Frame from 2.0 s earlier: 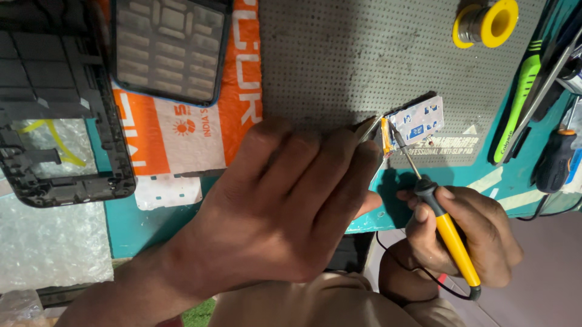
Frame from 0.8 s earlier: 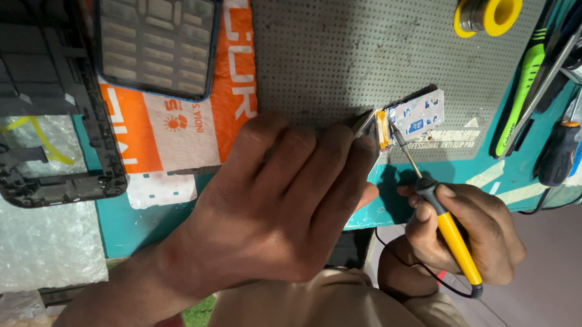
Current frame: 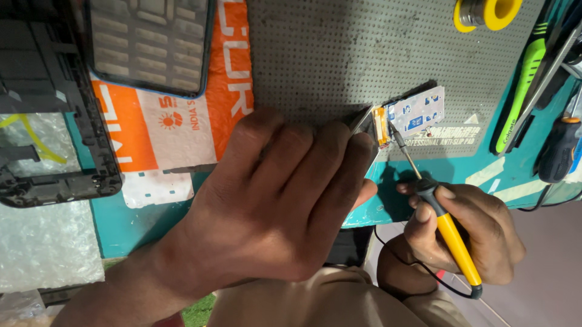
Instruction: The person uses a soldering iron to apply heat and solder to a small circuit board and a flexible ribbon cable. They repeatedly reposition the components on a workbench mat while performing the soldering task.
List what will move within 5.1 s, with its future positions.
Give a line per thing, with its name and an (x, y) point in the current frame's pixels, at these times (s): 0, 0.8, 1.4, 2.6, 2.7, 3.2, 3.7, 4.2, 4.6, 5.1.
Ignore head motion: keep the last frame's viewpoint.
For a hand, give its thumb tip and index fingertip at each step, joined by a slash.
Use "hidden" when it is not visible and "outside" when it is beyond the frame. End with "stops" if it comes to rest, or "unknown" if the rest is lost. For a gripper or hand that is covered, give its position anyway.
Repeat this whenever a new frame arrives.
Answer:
yellow-handled soldering iron: (438, 210) (438, 215) (436, 218) (440, 220) (441, 221) (442, 220) (441, 219) (441, 222) (489, 206) (489, 201)
phone circuit board with ribbon cable and screen: (396, 119) (394, 124) (384, 130) (381, 135) (383, 135) (382, 134) (378, 132) (382, 133) (413, 167) (428, 160)
left hand: (370, 180)/(354, 133) (365, 180)/(347, 137) (363, 181)/(345, 142) (343, 175)/(332, 148) (344, 176)/(333, 148) (343, 176)/(333, 149) (343, 172)/(330, 145) (340, 172)/(337, 146) (349, 186)/(379, 127) (384, 200)/(398, 128)
right hand: (425, 192)/(451, 190) (424, 197)/(450, 195) (427, 202)/(449, 201) (432, 207)/(453, 204) (432, 208)/(455, 204) (434, 205)/(455, 203) (431, 206)/(455, 203) (437, 214)/(458, 206) (471, 242)/(510, 187) (439, 211)/(479, 178)

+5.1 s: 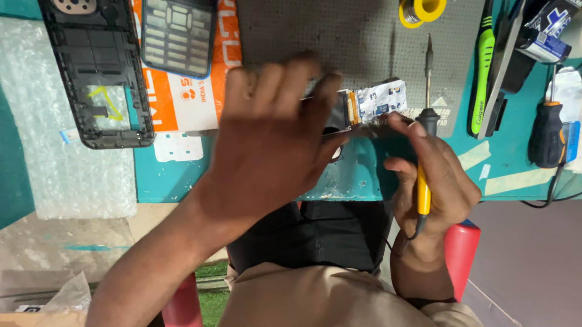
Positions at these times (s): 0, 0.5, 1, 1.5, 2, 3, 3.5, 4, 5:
yellow-handled soldering iron: (426, 141) (421, 139) (420, 137) (419, 134) (450, 189) (413, 173) (411, 173) stops
phone circuit board with ribbon cable and screen: (362, 105) (367, 106) (370, 104) (368, 104) (363, 101) (350, 88) stops
left hand: (342, 145)/(331, 81) (351, 122)/(342, 95) (353, 126)/(350, 92) (359, 126)/(345, 99) (356, 119)/(341, 103) (349, 108)/(329, 91) (347, 107)/(328, 95) (343, 103)/(327, 94) (347, 106)/(334, 87)
right hand: (391, 155)/(416, 124) (393, 140)/(383, 130) (384, 137)/(382, 130) (387, 134)/(381, 132) (451, 239)/(484, 181) (406, 170)/(421, 161) (405, 171)/(420, 161) (401, 168)/(419, 161) (400, 164)/(416, 156)

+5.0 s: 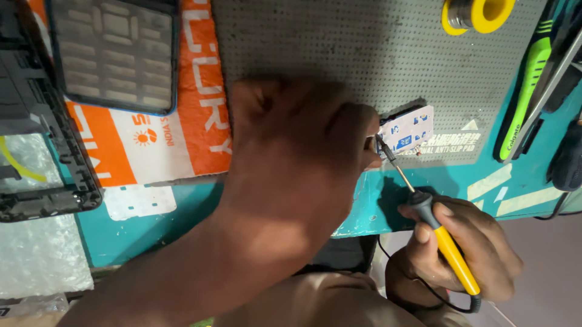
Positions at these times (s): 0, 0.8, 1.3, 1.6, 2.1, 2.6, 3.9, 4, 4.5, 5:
yellow-handled soldering iron: (434, 222) (436, 231) (436, 229) (429, 228) (427, 226) (427, 225) (424, 222) (422, 222) (421, 223) (417, 223)
phone circuit board with ribbon cable and screen: (388, 136) (389, 155) (391, 150) (389, 155) (388, 149) (387, 145) (371, 165) (370, 168) (374, 173) (373, 161)
left hand: (382, 159)/(369, 137) (355, 157)/(348, 166) (375, 163)/(358, 157) (365, 164)/(355, 165) (378, 169)/(361, 162) (370, 161)/(360, 158) (345, 136)/(333, 146) (346, 144)/(337, 153) (352, 141)/(337, 155) (320, 140)/(329, 157)
right hand: (425, 211)/(445, 204) (429, 220)/(450, 212) (428, 219)/(448, 208) (427, 216)/(441, 207) (424, 213)/(439, 204) (423, 211)/(439, 204) (413, 218)/(431, 212) (413, 219)/(429, 213) (413, 218)/(427, 213) (406, 217)/(422, 211)

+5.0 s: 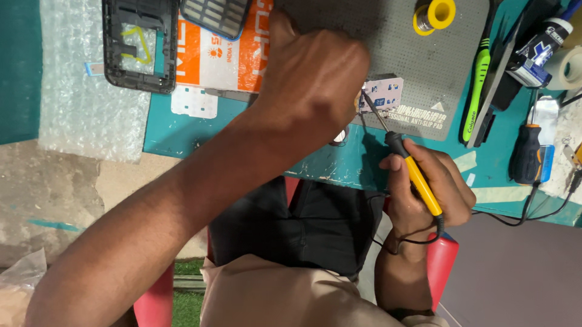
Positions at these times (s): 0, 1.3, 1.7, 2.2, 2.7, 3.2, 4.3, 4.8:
yellow-handled soldering iron: (404, 154) (404, 157) (404, 156) (404, 155) (403, 154) (403, 152) (435, 161) (447, 165)
left hand: (330, 82)/(336, 94) (331, 85)/(342, 82) (345, 92)/(346, 87) (344, 91)/(348, 87) (336, 79)/(344, 82) (333, 83)/(345, 79) (370, 76)/(376, 47) outside
right hand: (395, 151)/(407, 143) (396, 152)/(407, 147) (395, 152)/(407, 148) (397, 151)/(408, 144) (397, 151)/(408, 143) (398, 151)/(407, 142) (428, 157)/(436, 151) (446, 166)/(447, 154)

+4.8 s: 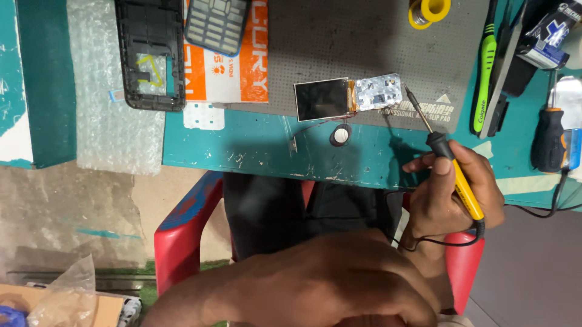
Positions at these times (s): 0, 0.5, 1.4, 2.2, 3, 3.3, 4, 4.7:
yellow-handled soldering iron: (448, 157) (439, 162) (433, 160) (408, 120) (403, 119) (405, 117) (416, 160) (408, 169)
phone circuit board with ribbon cable and screen: (355, 95) (357, 96) (361, 96) stops
left hand: (387, 321)/(404, 318) (326, 108)/(329, 85) (319, 102)/(325, 78) (337, 104)/(329, 71) (345, 102)/(343, 76) (331, 103)/(335, 76) (338, 108)/(335, 78) (330, 103)/(326, 80)
right hand: (446, 158)/(448, 147) (432, 159)/(444, 145) (427, 164)/(442, 150) (377, 146)/(413, 107) (381, 138)/(370, 118) (380, 131)/(370, 115) (409, 201)/(443, 151) (409, 169)/(415, 156)

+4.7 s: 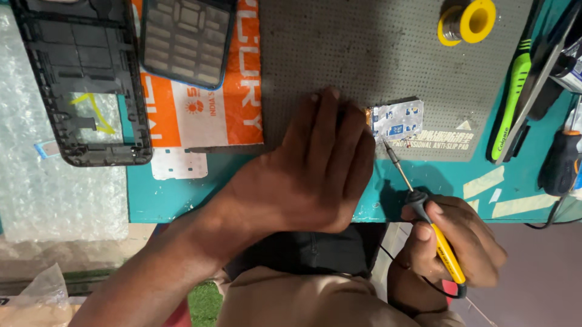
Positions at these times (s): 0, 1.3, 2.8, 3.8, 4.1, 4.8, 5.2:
yellow-handled soldering iron: (426, 216) (418, 213) (415, 210) stops
right hand: (427, 216)/(435, 202) (413, 208)/(424, 197) (413, 202)/(423, 193) (414, 200)/(424, 191) (413, 198)/(422, 187) stops

